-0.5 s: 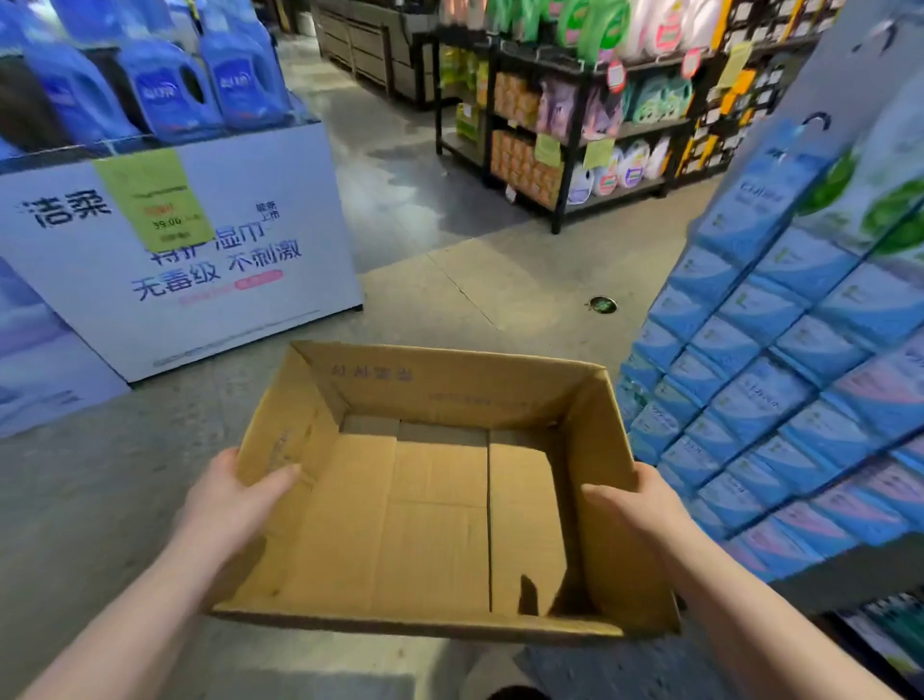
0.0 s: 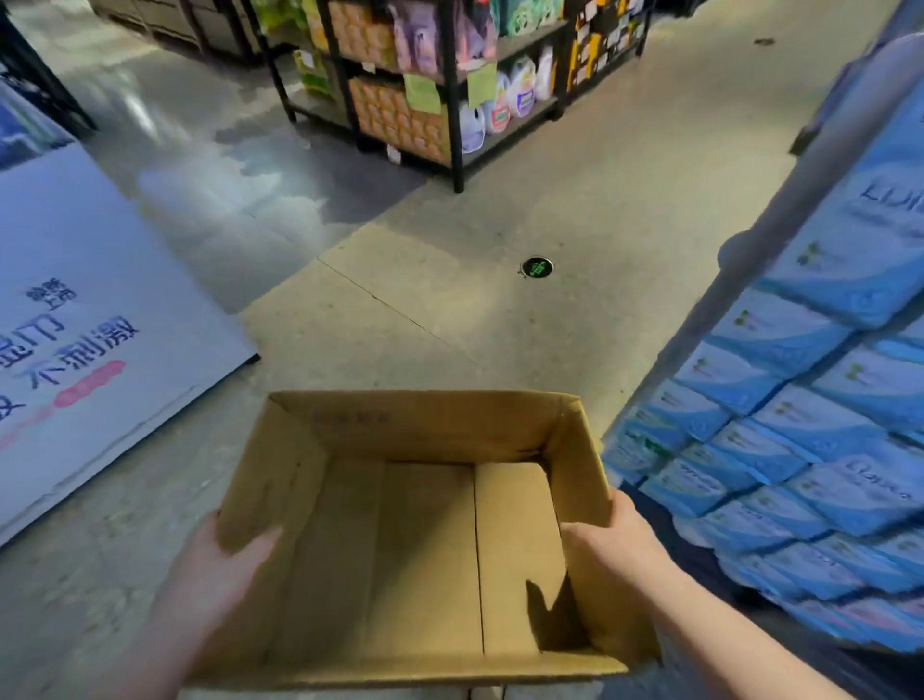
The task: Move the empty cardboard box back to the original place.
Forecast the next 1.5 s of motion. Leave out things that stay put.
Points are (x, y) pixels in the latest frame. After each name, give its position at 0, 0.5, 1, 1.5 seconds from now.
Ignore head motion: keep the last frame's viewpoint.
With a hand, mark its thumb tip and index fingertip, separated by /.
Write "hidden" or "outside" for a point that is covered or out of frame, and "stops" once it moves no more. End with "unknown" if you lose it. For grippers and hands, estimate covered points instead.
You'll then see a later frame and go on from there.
empty brown cardboard box: (426, 541) (447, 435) (463, 456) (468, 462)
left hand: (289, 520)/(240, 503) (381, 407)/(359, 395) (409, 438)/(404, 426) (409, 449)/(410, 435)
right hand: (559, 520)/(603, 484) (521, 455)/(555, 448) (511, 485)/(532, 487) (510, 498)/(527, 492)

